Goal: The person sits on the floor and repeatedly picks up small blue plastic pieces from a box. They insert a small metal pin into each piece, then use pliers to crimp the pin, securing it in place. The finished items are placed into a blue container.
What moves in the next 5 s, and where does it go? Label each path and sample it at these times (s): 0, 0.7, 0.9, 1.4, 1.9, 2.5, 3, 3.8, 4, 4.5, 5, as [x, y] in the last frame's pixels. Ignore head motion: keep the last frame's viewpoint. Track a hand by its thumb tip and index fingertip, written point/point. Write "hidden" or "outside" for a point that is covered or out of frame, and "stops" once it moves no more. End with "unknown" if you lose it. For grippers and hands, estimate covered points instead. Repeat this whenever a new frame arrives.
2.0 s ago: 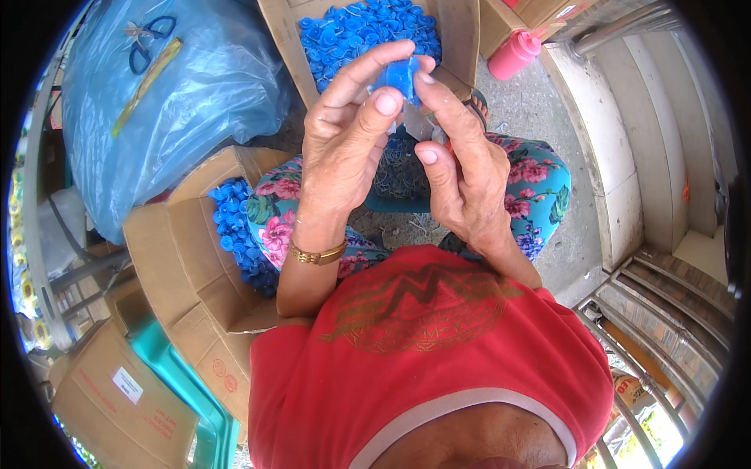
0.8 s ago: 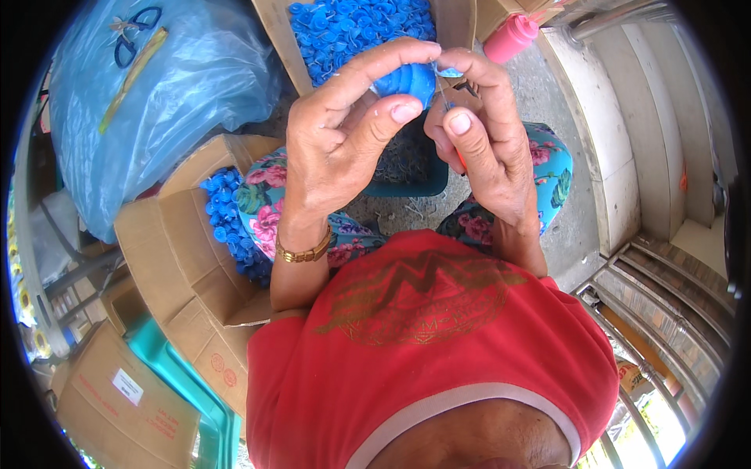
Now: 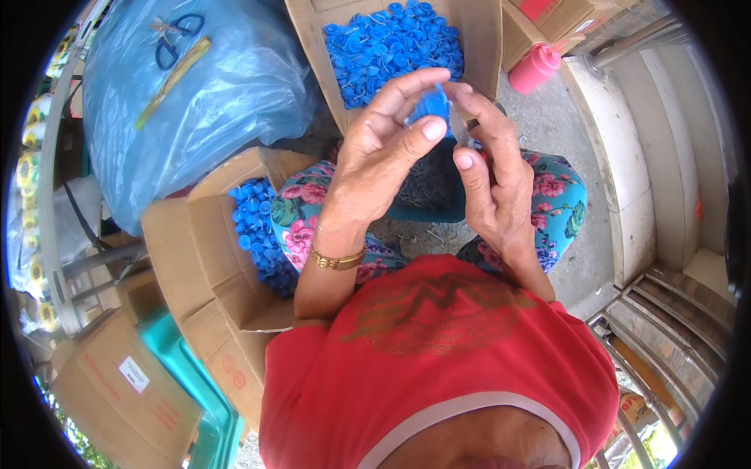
orange utility knife: [466, 141] [459, 146] [460, 151] [466, 152] [488, 141] [475, 138] [477, 143] [465, 156] [464, 149] [471, 146] [465, 149]
blue rose-shaped piece with wick: [432, 110] [428, 119] [427, 131] [431, 137] [430, 99] [441, 92] [446, 110] [426, 124] [428, 121] [436, 116] [441, 112]
left hand: [439, 118]/[439, 69] [439, 140]/[446, 93] [432, 150]/[444, 101] [440, 160]/[452, 96] [412, 95]/[447, 71] [427, 98]/[436, 65] [420, 95]/[447, 107] [437, 144]/[430, 108] [443, 137]/[433, 106] [449, 127]/[446, 102] [424, 95]/[443, 93]
right hand: [461, 146]/[468, 97] [455, 153]/[459, 111] [457, 155]/[458, 119] [464, 156]/[459, 111] [479, 144]/[471, 107] [464, 144]/[477, 94] [467, 150]/[466, 101] [458, 163]/[452, 122] [460, 153]/[451, 119] [468, 148]/[461, 120] [457, 155]/[461, 100]

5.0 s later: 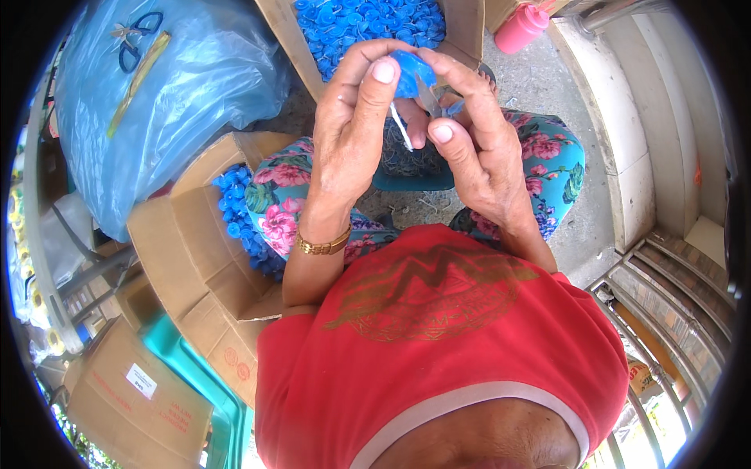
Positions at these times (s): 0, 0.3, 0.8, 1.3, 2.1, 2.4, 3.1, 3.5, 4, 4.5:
orange utility knife: [441, 115] [447, 116] [432, 122] [441, 126] [457, 140] [472, 133] [469, 139] [466, 97] [433, 107] [520, 121]
blue rose-shaped piece with wick: [410, 75] [400, 80] [398, 90] [406, 104] [416, 120] [401, 78] [405, 77] [388, 87] [385, 108] [372, 118]
left hand: [386, 57]/[412, 54] [360, 51]/[411, 68] [365, 57]/[414, 78] [368, 59]/[420, 102] [385, 65]/[425, 111] [389, 67]/[406, 59] [429, 105]/[409, 43] [418, 84]/[408, 50] [406, 104]/[404, 108] [409, 135]/[378, 114]
right hand: [433, 122]/[432, 60] [437, 122]/[436, 61] [423, 130]/[421, 71] [431, 137]/[428, 87] [457, 131]/[431, 85] [484, 92]/[440, 72] [490, 98]/[438, 68] [443, 107]/[423, 63] [459, 102]/[439, 63] [531, 71]/[497, 37]

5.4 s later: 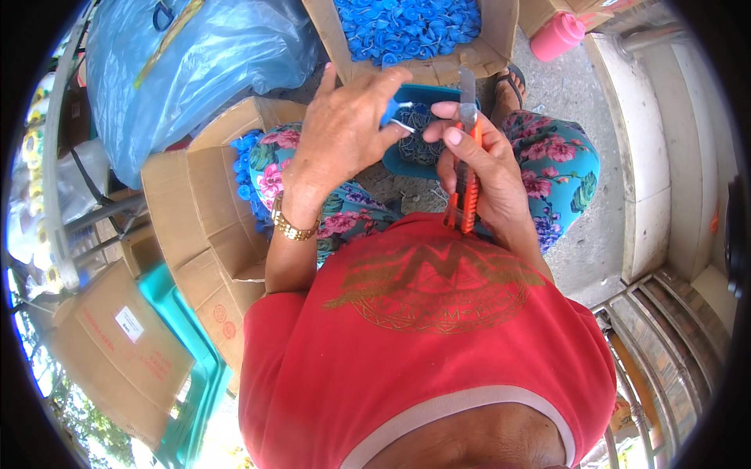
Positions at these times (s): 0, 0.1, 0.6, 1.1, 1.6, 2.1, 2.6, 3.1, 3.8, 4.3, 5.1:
orange utility knife: [467, 147] [456, 142] [488, 152] [477, 158] [475, 148] [493, 155] [459, 174] [466, 147] [603, 94] [476, 130] [462, 136]
blue rose-shaped piece with wick: [390, 113] [406, 121] [188, 173] hidden hidden hidden hidden hidden hidden hidden hidden
blue rose-shaped piece with wick: hidden hidden hidden hidden [418, 52] [435, 92] [411, 112] [409, 109] [362, 132] [405, 95] [417, 95]
left hand: [400, 125]/[406, 79] [411, 132]/[423, 82] [227, 142]/[183, 135] [387, 53]/[377, 54] [408, 45]/[406, 39] [419, 83]/[447, 64] [406, 108]/[434, 78] [392, 96]/[424, 78] [371, 109]/[399, 85] [401, 104]/[416, 77] [397, 101]/[407, 68]
right hand: [450, 130]/[438, 112] [433, 132]/[430, 114] [475, 129]/[469, 122] [461, 143]/[455, 135] [480, 127]/[456, 117] [523, 131]/[469, 99] [491, 138]/[426, 120] [463, 142]/[449, 96] [570, 99]/[576, 54] [465, 143]/[469, 96] [456, 131]/[455, 76]

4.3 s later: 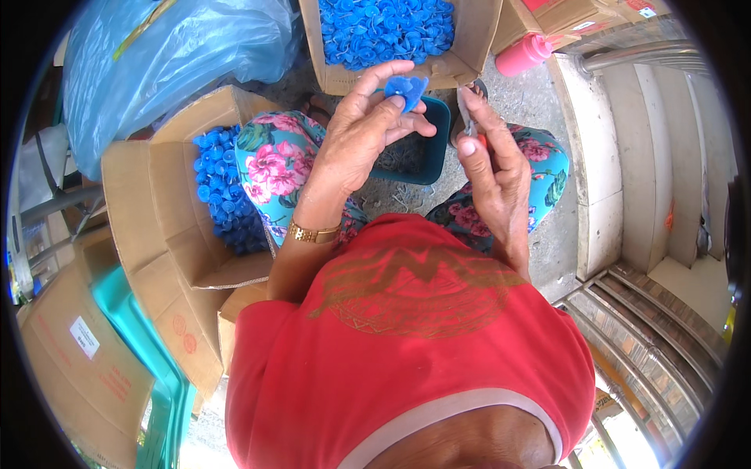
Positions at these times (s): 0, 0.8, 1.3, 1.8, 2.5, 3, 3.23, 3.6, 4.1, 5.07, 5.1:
orange utility knife: [473, 129] [463, 132] [458, 129] [473, 136] [470, 130] [476, 141] [458, 123] [454, 124] [454, 135] [467, 143] [469, 141]
blue rose-shaped piece with wick: [405, 93] [437, 88] [450, 100] [447, 97] [453, 104] [453, 121] [433, 108] [420, 89] [424, 97] [436, 131] [434, 124]
left hand: [402, 100]/[415, 77] [421, 91]/[429, 64] [436, 93]/[449, 81] [434, 101]/[430, 68] [450, 118]/[451, 72] [455, 135]/[458, 84] [431, 118]/[433, 67] [405, 87]/[426, 55] [433, 126]/[433, 64] [433, 164]/[448, 99] [433, 156]/[446, 92]
right hand: [462, 140]/[469, 99] [461, 126]/[459, 79] [462, 105]/[462, 68] [471, 131]/[477, 83] [462, 135]/[479, 87] [475, 127]/[473, 95] [456, 125]/[462, 91] [448, 131]/[457, 80] [445, 141]/[453, 91] [469, 150]/[460, 104] [473, 149]/[460, 99]

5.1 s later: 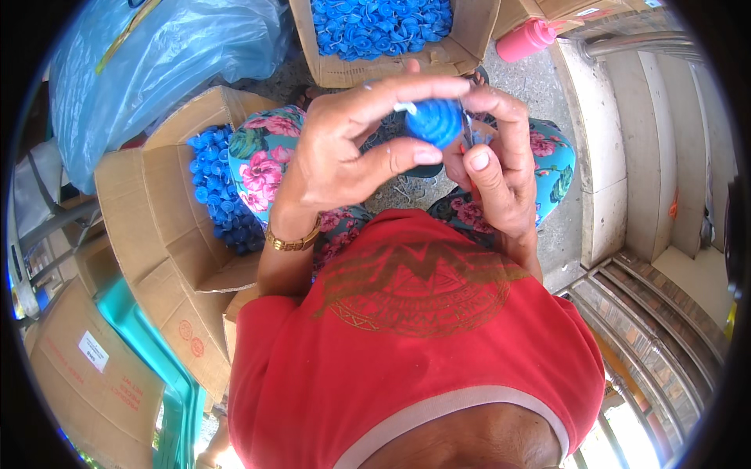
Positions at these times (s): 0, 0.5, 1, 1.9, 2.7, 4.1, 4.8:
orange utility knife: [472, 138] [450, 122] [460, 113] [458, 122] [416, 109] [405, 103] [418, 105]
blue rose-shaped piece with wick: [434, 122] [419, 71] [428, 83] [433, 102] [393, 102] hidden hidden
left hand: [434, 157]/[446, 86] [422, 62]/[437, 56] [419, 67]/[449, 67] [429, 89]/[452, 88] [397, 87]/[407, 92] [427, 117]/[424, 116] [437, 118]/[435, 121]
right hand: [476, 148]/[462, 92] [435, 128]/[452, 73] [441, 118]/[456, 72] [459, 105]/[452, 69] [413, 116]/[413, 104] [462, 22]/outside unknown

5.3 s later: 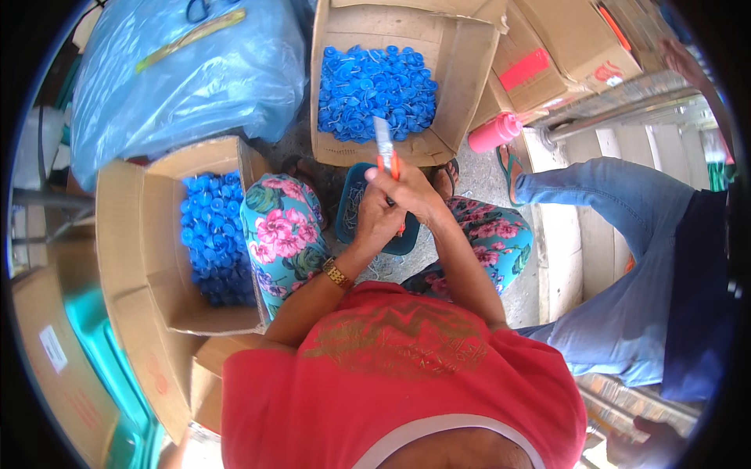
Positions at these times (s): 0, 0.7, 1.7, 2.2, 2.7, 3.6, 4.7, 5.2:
orange utility knife: [388, 164] [427, 153] [468, 162] [442, 218] [442, 212] [450, 221] [443, 198] [437, 200]
blue rose-shaped piece with wick: hidden hidden [393, 126] [410, 165] [406, 174] [417, 196] [415, 193] [401, 197]
left hand: [412, 194]/[400, 184] [225, 145]/[211, 134] [399, 132]/[392, 118] [416, 183]/[411, 126] [411, 192]/[415, 161] [420, 201]/[430, 178] [424, 192]/[433, 176] [415, 199]/[414, 203]
right hand: [369, 174]/[381, 174] [415, 158]/[418, 155] [453, 157]/[459, 139] [464, 188]/[419, 175] [459, 188]/[425, 167] [452, 204]/[433, 173] [437, 204]/[438, 168] [436, 212]/[433, 179]

